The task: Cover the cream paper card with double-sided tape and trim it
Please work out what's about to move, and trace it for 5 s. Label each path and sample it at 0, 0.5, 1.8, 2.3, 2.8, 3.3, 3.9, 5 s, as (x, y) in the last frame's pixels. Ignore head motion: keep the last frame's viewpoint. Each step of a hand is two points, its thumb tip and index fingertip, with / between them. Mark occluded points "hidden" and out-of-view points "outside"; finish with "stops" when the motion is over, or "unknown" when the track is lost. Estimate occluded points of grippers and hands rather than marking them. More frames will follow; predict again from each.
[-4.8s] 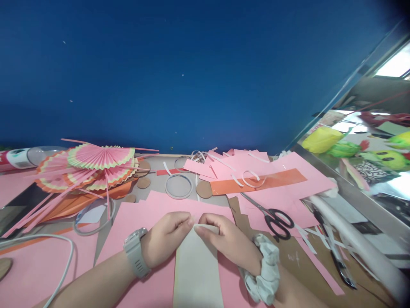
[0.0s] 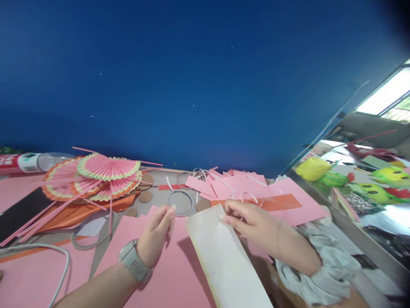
cream paper card: (224, 258) (220, 269) (211, 245) (189, 201) (190, 201) (189, 201) (192, 215) (187, 200)
left hand: (174, 206)/(171, 226) (194, 232)/(192, 240) (199, 240)/(202, 229) (186, 221)/(190, 245) (189, 221)/(189, 235) (189, 224)/(192, 221) (183, 213)/(184, 218) (191, 224)/(196, 243)
right hand: (223, 215)/(234, 223) (215, 230)/(222, 234) (223, 199)/(232, 209) (250, 193)/(237, 188) unknown

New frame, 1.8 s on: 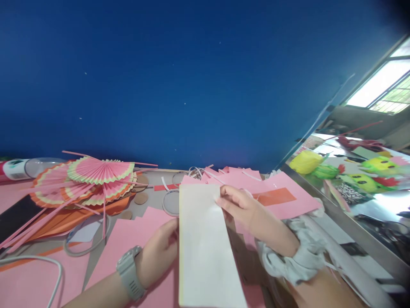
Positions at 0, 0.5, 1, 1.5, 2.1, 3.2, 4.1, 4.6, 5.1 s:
cream paper card: (206, 244) (184, 200) (185, 201) (184, 200) (187, 214) (181, 200) (153, 189) (167, 194) (174, 203)
black-handled scissors: (264, 234) (264, 234) (264, 234) (264, 234) (264, 234) (264, 234) (251, 215) (198, 209) (212, 217)
left hand: (194, 240)/(197, 228) (182, 221)/(186, 244) (184, 221)/(185, 235) (184, 224)/(187, 221) (177, 213)/(180, 218) (186, 224)/(192, 243) (174, 211)/(170, 232) (181, 219)/(184, 220) (185, 242)/(194, 229)
right hand: (216, 197)/(226, 206) (241, 190)/(229, 186) unknown

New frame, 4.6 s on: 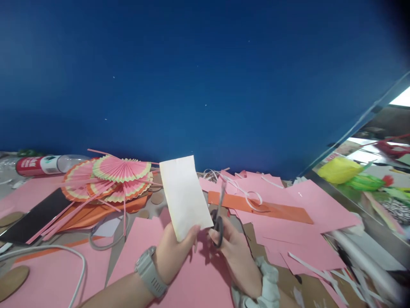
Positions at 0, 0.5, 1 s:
cream paper card: (184, 196) (191, 206) (167, 200)
black-handled scissors: (219, 216) (233, 225) (212, 230)
left hand: (199, 223)/(201, 224) (207, 249)/(213, 235) (193, 225)/(191, 244)
right hand: (208, 226)/(208, 223) (210, 229)/(214, 227) (211, 240)/(202, 248)

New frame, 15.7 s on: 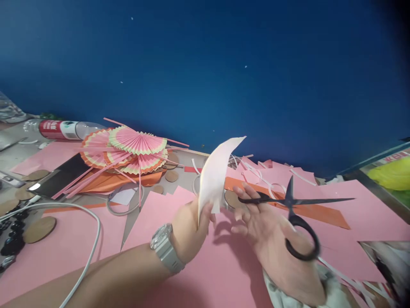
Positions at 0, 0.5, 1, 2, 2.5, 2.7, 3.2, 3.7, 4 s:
cream paper card: (214, 174) (261, 200) (270, 201) (184, 156) (210, 176) (211, 179) (208, 181) stops
black-handled scissors: (290, 204) (278, 210) (270, 214) (220, 234) (235, 224) (236, 223) (236, 224) (236, 224) (234, 221)
left hand: (210, 203)/(216, 217) (214, 228)/(233, 196) (222, 228)/(229, 217) (199, 191)/(205, 222) (215, 207)/(213, 239) (217, 210)/(219, 234) (215, 213)/(221, 224) (212, 211)/(210, 232) (215, 208)/(208, 233)

